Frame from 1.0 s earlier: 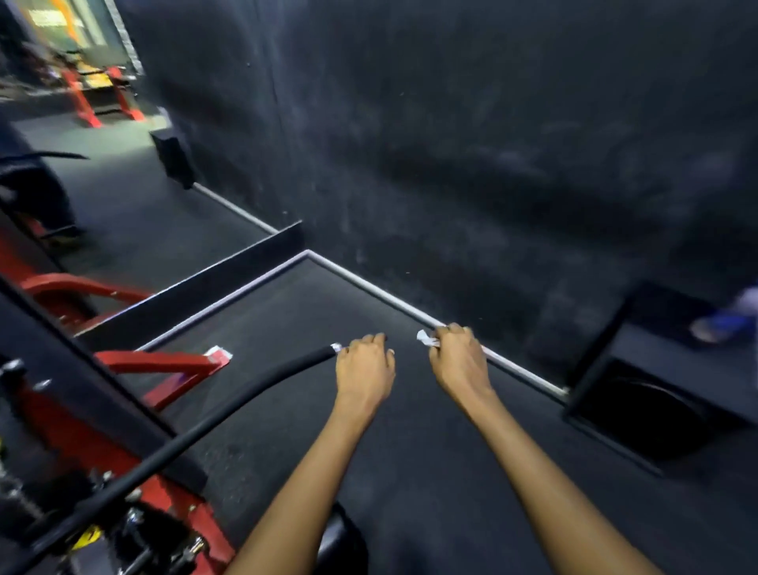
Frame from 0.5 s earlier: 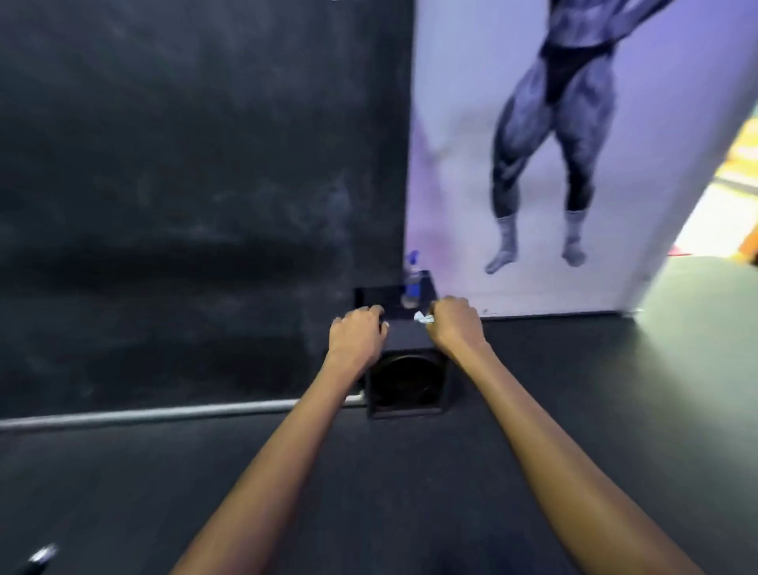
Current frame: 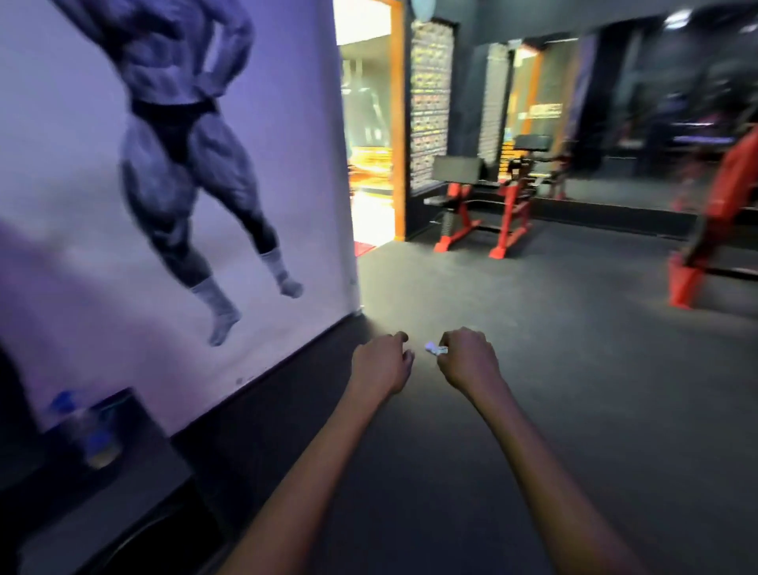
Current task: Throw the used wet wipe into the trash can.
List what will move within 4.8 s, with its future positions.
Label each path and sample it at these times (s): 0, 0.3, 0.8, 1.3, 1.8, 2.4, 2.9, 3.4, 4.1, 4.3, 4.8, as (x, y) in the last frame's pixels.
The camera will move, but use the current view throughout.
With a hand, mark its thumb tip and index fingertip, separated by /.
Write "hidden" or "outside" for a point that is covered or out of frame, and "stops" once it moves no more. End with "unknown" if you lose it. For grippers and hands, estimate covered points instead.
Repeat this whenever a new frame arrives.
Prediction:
crumpled white wet wipe: (436, 349) (573, 320) outside outside outside hidden hidden hidden hidden hidden hidden
left hand: (412, 345)/(406, 334) (550, 309)/(547, 302) outside outside outside unknown
right hand: (432, 341)/(445, 346) (575, 310)/(586, 330) outside outside outside unknown

